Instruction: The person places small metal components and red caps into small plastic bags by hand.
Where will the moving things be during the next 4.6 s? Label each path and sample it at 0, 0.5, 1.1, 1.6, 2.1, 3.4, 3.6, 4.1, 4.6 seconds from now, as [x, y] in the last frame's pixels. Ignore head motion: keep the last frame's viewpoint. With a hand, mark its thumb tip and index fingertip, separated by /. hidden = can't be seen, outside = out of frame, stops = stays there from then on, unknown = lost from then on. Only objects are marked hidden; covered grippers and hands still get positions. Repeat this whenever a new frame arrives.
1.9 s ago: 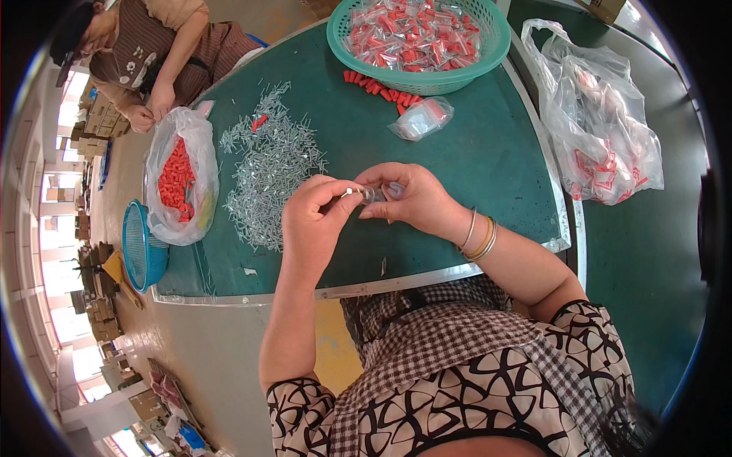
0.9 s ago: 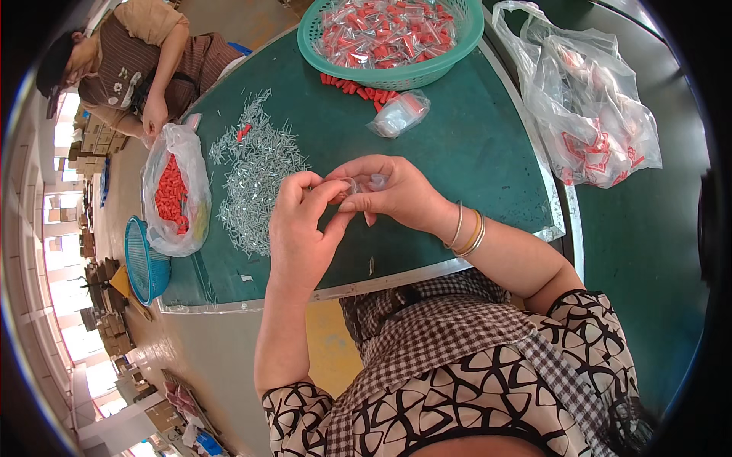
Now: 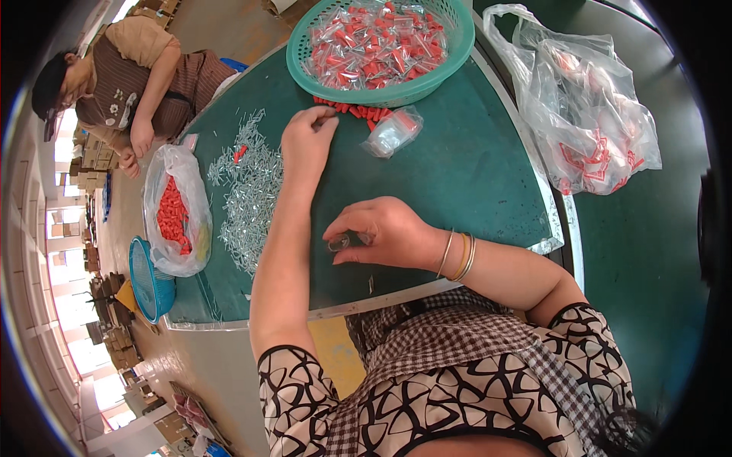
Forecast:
small clear zip bag: [339, 241] [341, 228] [348, 225] [356, 223] [349, 213] [342, 213] [347, 213] [344, 221] [336, 222]
bunch of folded clear zip bags: [365, 238] [369, 224] [375, 220] [374, 222] [378, 205] [379, 199] [378, 200] [377, 204] [377, 207]
red plastic cap: hidden hidden hidden hidden hidden [317, 211] [332, 211] [329, 215] [327, 220]
left hand: [337, 120]/[333, 113] [325, 119]/[321, 115] [330, 235]/[334, 218] [351, 247]/[359, 229] [343, 231]/[349, 215] [315, 213]/[310, 203] [333, 212]/[328, 201] [337, 220]/[338, 210] [332, 227]/[323, 214]
right hand: [344, 266]/[335, 243] [342, 251]/[336, 222] [350, 246]/[341, 216] [350, 248]/[338, 213] [346, 231]/[338, 211] [347, 214]/[339, 201] [348, 213]/[338, 199] [346, 215]/[336, 200] [345, 216]/[339, 210]

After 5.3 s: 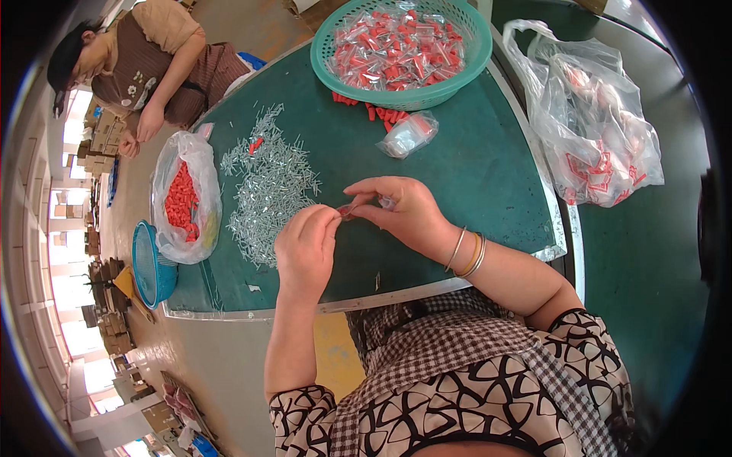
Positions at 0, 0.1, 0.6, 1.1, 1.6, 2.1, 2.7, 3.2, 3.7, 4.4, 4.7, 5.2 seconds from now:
small clear zip bag: hidden hidden hidden hidden hidden hidden hidden [374, 200] [362, 199] [344, 199] [349, 195] [347, 214]
red plastic cap: [344, 211] [347, 209] [354, 222] [361, 220] [356, 218] [352, 216] hidden hidden hidden hidden hidden hidden
left hand: [335, 219]/[333, 214] [335, 217]/[334, 211] [343, 218]/[339, 212] [339, 219]/[335, 215] [344, 218]/[340, 215] [335, 214]/[334, 213] [296, 142]/[295, 128] [373, 202]/[373, 196] [346, 199]/[350, 200] [328, 208]/[326, 210] [341, 207]/[338, 208] [349, 209]/[341, 196]
right hand: [358, 210]/[354, 199] [359, 212]/[354, 202] [358, 217]/[356, 210] [361, 205]/[363, 205] [360, 220]/[360, 209] [359, 202]/[364, 205] [377, 187]/[355, 163] [375, 190]/[350, 166] [373, 189]/[353, 166] [381, 186]/[366, 166] [356, 207]/[354, 201] [360, 208]/[354, 200]

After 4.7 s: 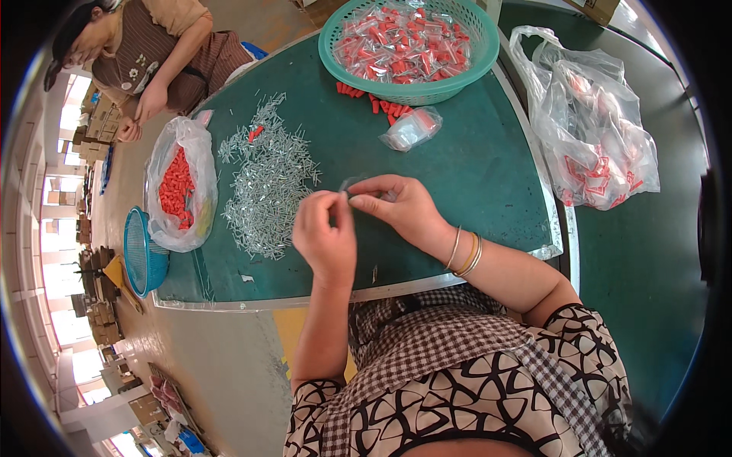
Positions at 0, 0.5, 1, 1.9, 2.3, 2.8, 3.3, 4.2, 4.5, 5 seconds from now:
small clear zip bag: [349, 186] [346, 204] [355, 216] [350, 211] [349, 211] [350, 198] [342, 197] [351, 198] [350, 197] [348, 226]
bunch of folded clear zip bags: [389, 195] [386, 196] [387, 197] [386, 199] [385, 200] [382, 209] [382, 208] [384, 211] stops
left hand: [340, 198]/[338, 199] [349, 200]/[341, 187] [348, 207]/[349, 200] [341, 200]/[343, 197] [341, 203]/[341, 199] [353, 208]/[350, 205] [350, 211]/[348, 206] [346, 211]/[344, 207] [347, 209]/[344, 208] [341, 226]/[335, 224]
right hand: [356, 198]/[354, 193] [360, 199]/[353, 191] [357, 206]/[360, 205] [363, 192]/[357, 204] [360, 211]/[361, 212] [367, 215]/[372, 210] [367, 215]/[374, 209] [371, 210]/[381, 207] [370, 212]/[378, 209] [360, 245]/[337, 213]

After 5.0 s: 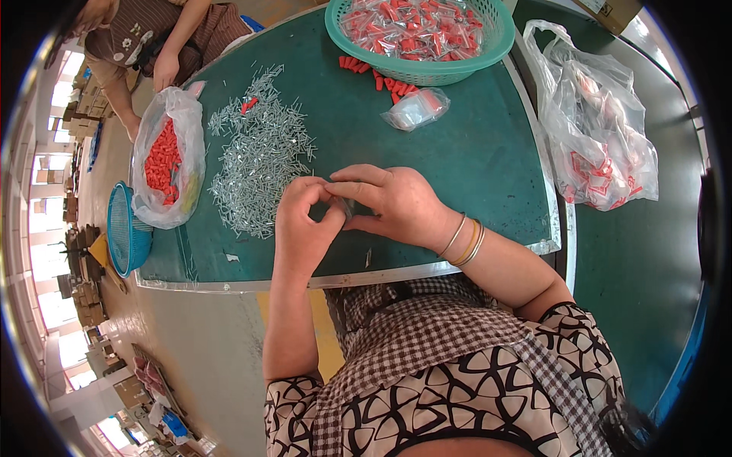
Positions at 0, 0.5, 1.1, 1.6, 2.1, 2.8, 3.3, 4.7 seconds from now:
small clear zip bag: [344, 206] [349, 202] [350, 196] [349, 198] [353, 189] [354, 187] [358, 181] [355, 187]
bunch of folded clear zip bags: [382, 196] [381, 199] [383, 192] [380, 195] [383, 186] [383, 185] [386, 180] [384, 186]
small metal screws: hidden hidden hidden hidden [312, 172] [327, 160] hidden hidden
left hand: [336, 205]/[330, 202] [332, 214]/[338, 202] [318, 192]/[318, 184] [310, 151]/[306, 149] [304, 168]/[306, 163] [323, 161]/[320, 155] [317, 156]/[318, 148] [320, 157]/[315, 145]
right hand: [356, 226]/[334, 191] [351, 226]/[341, 191] [352, 219]/[345, 193] [351, 219]/[342, 191] [353, 210]/[344, 182] [354, 210]/[346, 179] [354, 204]/[345, 173] [352, 211]/[343, 178]

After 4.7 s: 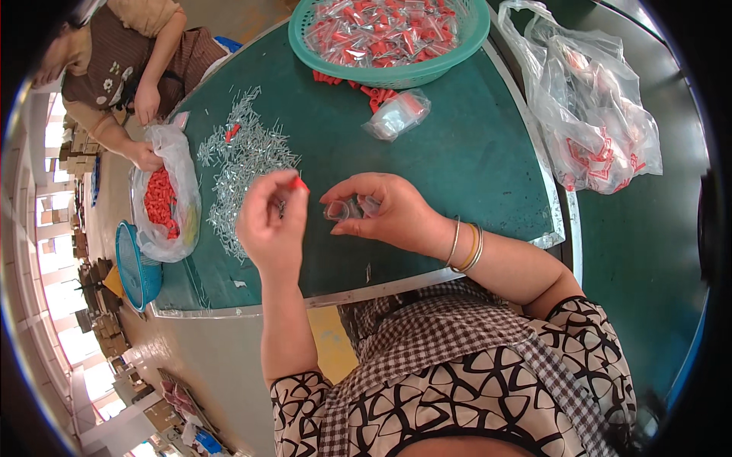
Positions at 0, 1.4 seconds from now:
red plastic cap: [299, 184] [337, 211]
left hand: [300, 185]/[293, 174] [314, 128]/[311, 122]

